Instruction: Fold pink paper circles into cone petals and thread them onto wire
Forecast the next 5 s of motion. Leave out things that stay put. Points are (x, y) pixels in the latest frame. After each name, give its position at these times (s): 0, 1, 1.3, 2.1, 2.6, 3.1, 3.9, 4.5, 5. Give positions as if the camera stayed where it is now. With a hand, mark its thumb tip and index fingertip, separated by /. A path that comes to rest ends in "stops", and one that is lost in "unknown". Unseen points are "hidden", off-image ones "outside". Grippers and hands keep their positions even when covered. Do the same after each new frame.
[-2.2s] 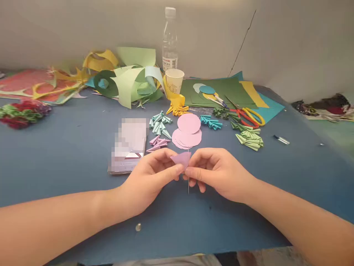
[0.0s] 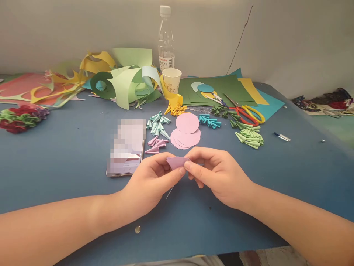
thin metal wire: (174, 185) (167, 185) hidden hidden (165, 188) hidden hidden hidden (171, 186)
right hand: (184, 164)/(182, 168) (181, 168)/(182, 169) (181, 169)/(182, 172) (182, 176)/(190, 181) (185, 170)/(183, 173) (184, 168)/(182, 172) (182, 173)/(183, 173) (181, 180)/(187, 173) (180, 179)/(185, 169)

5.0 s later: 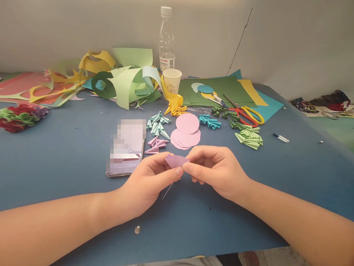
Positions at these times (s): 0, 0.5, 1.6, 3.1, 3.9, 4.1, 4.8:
folded pink paper petal: (176, 161) (175, 164) (178, 160) (179, 169) (183, 173) (183, 170) (186, 174)
thin metal wire: (171, 185) hidden hidden (177, 191) (173, 196) (172, 197) (178, 200)
left hand: (186, 168)/(183, 176) (185, 170)/(181, 176) (186, 167)/(182, 174) (188, 175)/(177, 184) (191, 180)/(179, 189) (190, 178)/(178, 185) (194, 186)/(184, 192)
right hand: (180, 178)/(186, 169) (182, 176)/(185, 170) (184, 163)/(185, 167) (182, 176)/(191, 177) (184, 177)/(199, 184) (184, 178)/(184, 175) (183, 184)/(197, 184)

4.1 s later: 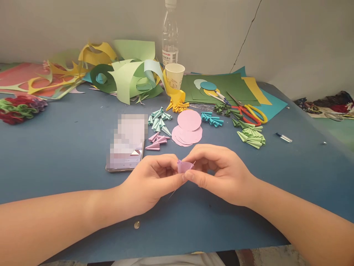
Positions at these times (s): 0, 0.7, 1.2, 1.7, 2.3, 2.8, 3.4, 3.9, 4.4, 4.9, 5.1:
folded pink paper petal: (184, 166) (188, 171) (185, 167) (189, 163) (189, 161) (189, 159) (191, 157) (187, 157) stops
thin metal wire: (173, 194) (179, 196) (176, 193) (181, 183) (181, 183) (181, 183) (179, 182) stops
left hand: (192, 175)/(179, 182) (196, 183)/(185, 189) (193, 176)/(183, 180) (189, 174)/(184, 175) (190, 175)/(184, 172) (191, 170)/(188, 172) (190, 169)/(192, 167) (188, 166)/(188, 164) (189, 165)/(189, 165) (188, 164)/(186, 165) (189, 166)/(188, 168)
right hand: (186, 175)/(185, 172) (185, 181)/(198, 181) (187, 171)/(188, 176) (187, 178)/(197, 172) (187, 168)/(201, 172) (183, 172)/(192, 170) (183, 169)/(194, 164) (188, 162)/(190, 164) (190, 164)/(188, 164) (189, 159)/(191, 166) (189, 161)/(194, 168)

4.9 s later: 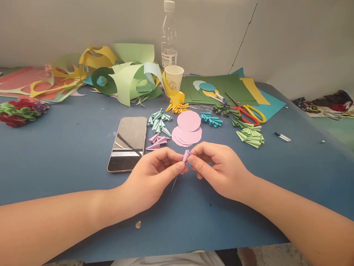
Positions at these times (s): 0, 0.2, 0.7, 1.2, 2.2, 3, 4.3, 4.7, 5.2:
left hand: (188, 164)/(186, 165) (189, 166)/(188, 168) (190, 171)/(191, 171) (188, 164)/(187, 164) (187, 164)/(183, 164) (189, 165)/(192, 168) (188, 166)/(189, 173) stops
right hand: (189, 159)/(191, 165) (189, 160)/(194, 168) (188, 163)/(197, 170) (191, 160)/(191, 155) (190, 159)/(192, 152) (194, 161)/(193, 149) (193, 164)/(189, 168) stops

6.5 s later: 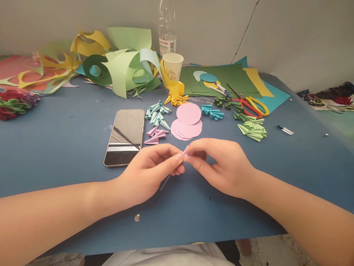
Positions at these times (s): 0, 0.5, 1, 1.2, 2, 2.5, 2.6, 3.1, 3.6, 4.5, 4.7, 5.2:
thin metal wire: (169, 177) (167, 178) (169, 177) (168, 177) (168, 177) (163, 187) hidden hidden hidden (161, 190) stops
left hand: (187, 157)/(186, 167) (187, 157)/(186, 167) (186, 157)/(187, 166) (185, 158)/(187, 167) (185, 157)/(184, 168) (188, 160)/(186, 169) (188, 160)/(187, 169) (189, 160)/(186, 168) (190, 161)/(186, 169) stops
right hand: (189, 158)/(188, 162) (189, 160)/(190, 160) (189, 160)/(190, 161) (189, 160)/(190, 161) (187, 161)/(188, 151) (190, 159)/(192, 156) (191, 158)/(193, 157) (190, 158)/(193, 158) stops

